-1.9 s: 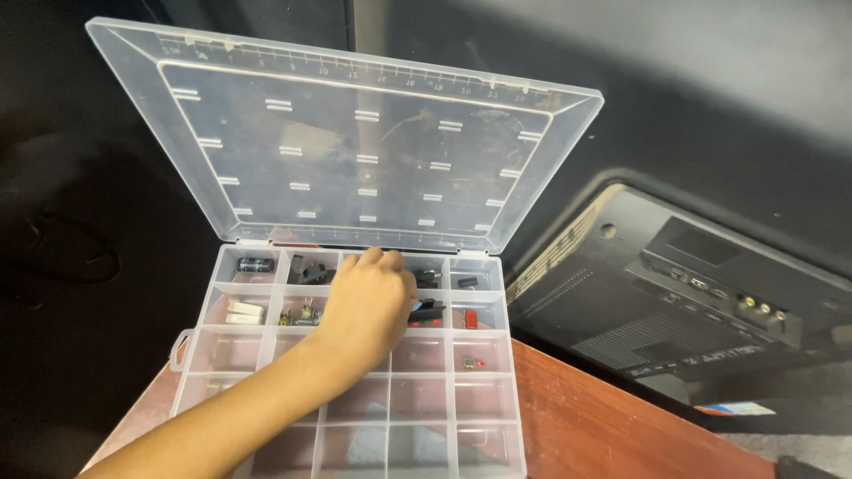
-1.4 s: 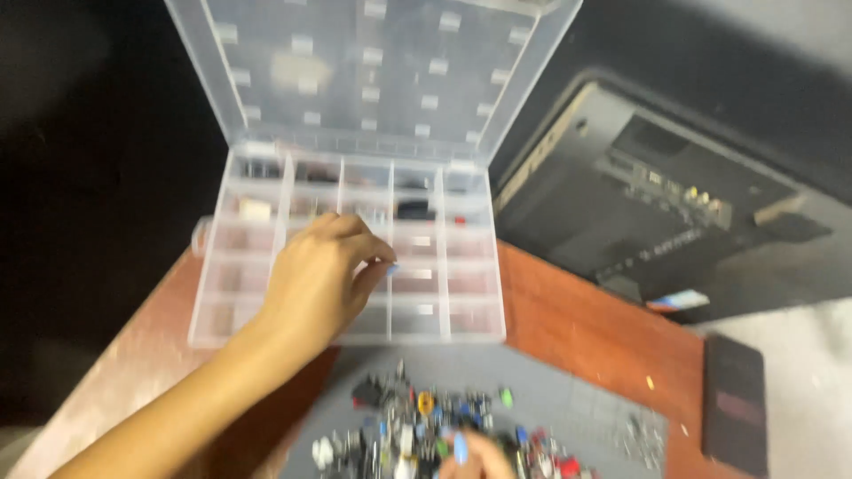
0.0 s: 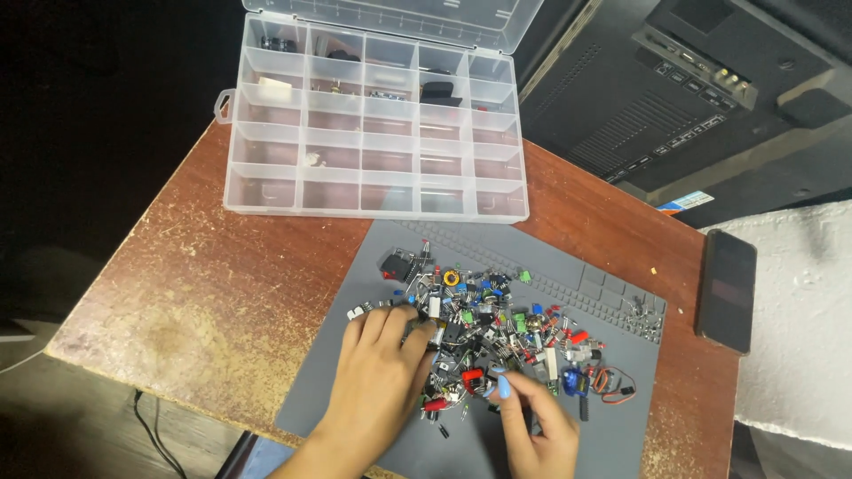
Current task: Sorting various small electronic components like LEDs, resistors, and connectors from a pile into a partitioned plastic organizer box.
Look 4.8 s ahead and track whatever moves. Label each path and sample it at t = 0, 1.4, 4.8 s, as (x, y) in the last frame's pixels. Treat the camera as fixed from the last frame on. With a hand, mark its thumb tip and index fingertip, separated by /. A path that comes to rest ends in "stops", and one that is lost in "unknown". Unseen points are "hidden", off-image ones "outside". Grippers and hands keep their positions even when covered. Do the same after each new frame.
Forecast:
small silver and yellow battery: (438, 333) (455, 371) hidden
left hand: (431, 352)/(432, 324) (442, 372)/(436, 377) unknown
right hand: (502, 387)/(496, 378) (456, 383)/(454, 360) (507, 98)/(503, 111)

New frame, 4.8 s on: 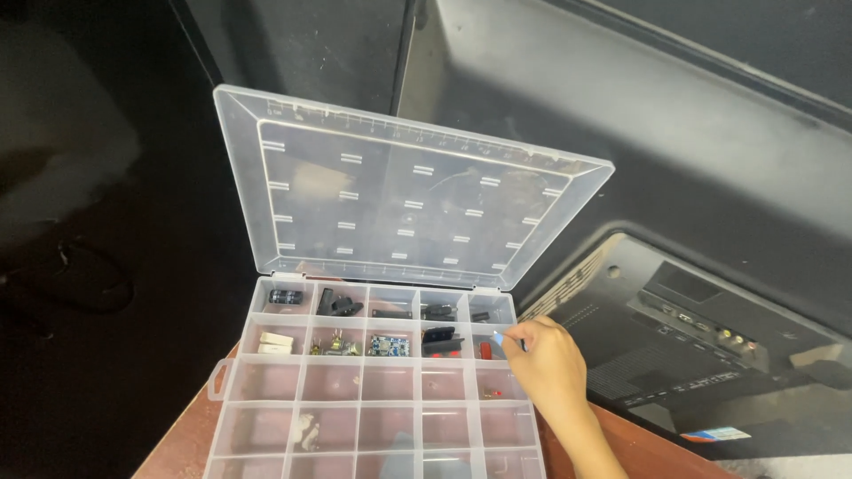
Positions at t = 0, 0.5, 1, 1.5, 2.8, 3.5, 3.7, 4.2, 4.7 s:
small silver and yellow battery: hidden (492, 347) (501, 365) stops
right hand: (508, 339)/(504, 349) (514, 344)/(519, 367) (518, 392)/(514, 381) outside outside outside outside outside outside

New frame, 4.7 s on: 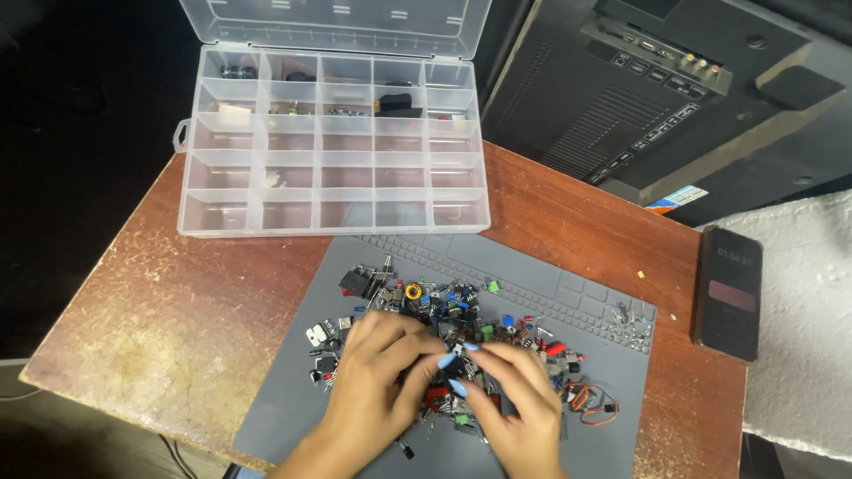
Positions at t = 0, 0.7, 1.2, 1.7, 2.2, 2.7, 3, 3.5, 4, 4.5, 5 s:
black transistor with metal legs: (455, 357) (467, 364) (450, 374) (441, 383) (405, 299) (419, 195) (454, 149) (457, 139) (461, 143) (467, 149) (451, 139)
left hand: (442, 355)/(444, 352) (459, 384)/(464, 362) (433, 392)/(438, 399) (422, 394)/(433, 397) (379, 302)/(388, 314) (373, 196)/(387, 226) (408, 127)/(405, 179) (412, 115)/(413, 169) (417, 125)/(421, 172) (423, 128)/(429, 176) (418, 130)/(422, 177)
right hand: (464, 379)/(472, 351) (482, 374)/(479, 381) (466, 384)/(472, 384) (456, 376)/(441, 368) (423, 303)/(414, 289) (457, 199)/(435, 205) (502, 164)/(469, 155) (479, 160)/(460, 158) (489, 163)/(474, 157) (507, 160)/(483, 163) (558, 151)/(483, 155)

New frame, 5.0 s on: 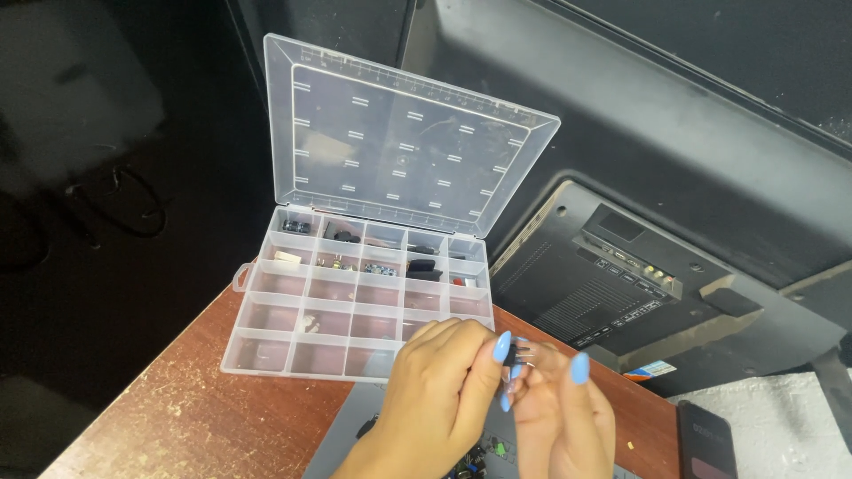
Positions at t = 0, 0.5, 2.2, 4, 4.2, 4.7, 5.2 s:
black transistor with metal legs: (513, 354) (520, 364) (542, 366) (423, 304) stops
left hand: (492, 347)/(484, 375) (506, 352)/(504, 388) (537, 376)/(507, 395) outside (347, 460)/(342, 469) (341, 462)/(342, 457) outside
right hand: (581, 363)/(518, 350) (551, 368)/(524, 365) (558, 369)/(547, 378) (445, 296)/(438, 299) (455, 316)/(448, 311) outside outside

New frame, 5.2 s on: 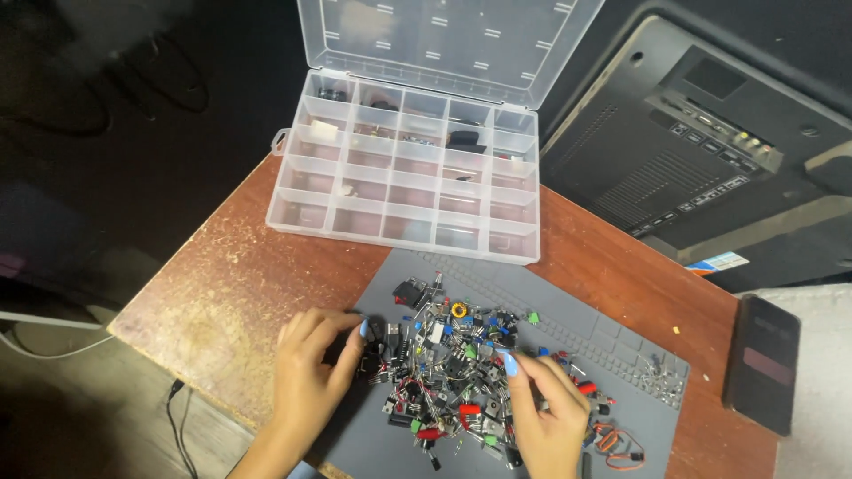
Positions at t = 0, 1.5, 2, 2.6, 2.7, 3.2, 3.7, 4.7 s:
multi-pin black chip with silver tab: hidden (373, 340) (444, 397) (457, 399) (453, 400) hidden hidden (463, 175)
left hand: (361, 332)/(363, 325) (369, 347)/(367, 338) (441, 385)/(458, 381) (448, 387)/(448, 400) (444, 382)/(441, 401) (462, 390)/(437, 410) (464, 339)/(450, 346) (438, 169)/(438, 181)
right hand: (510, 364)/(506, 363) (499, 365)/(496, 364) (452, 405)/(453, 382) (455, 413)/(465, 408) (450, 420)/(457, 406) (451, 416)/(456, 427) (455, 379)/(455, 391) (533, 361)/(505, 376)

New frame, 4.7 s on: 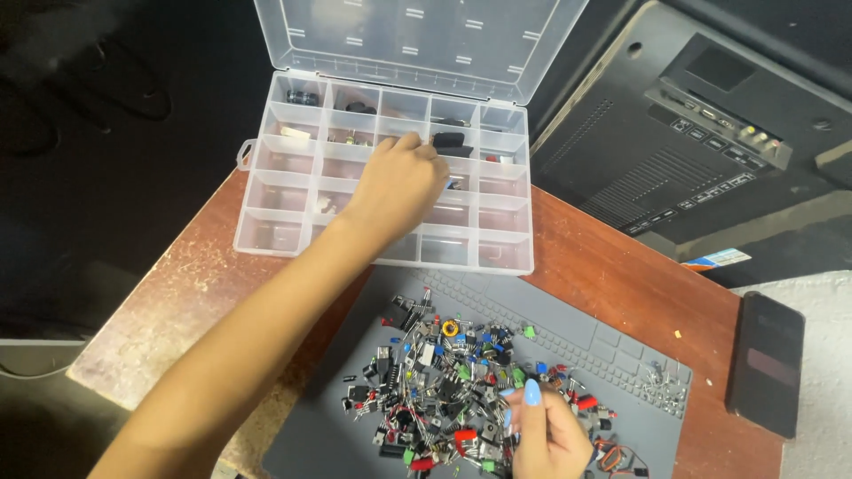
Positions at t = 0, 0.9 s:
left hand: (422, 176)/(423, 189) (399, 396)/(384, 362)
right hand: (531, 385)/(502, 400) (510, 393)/(488, 407)

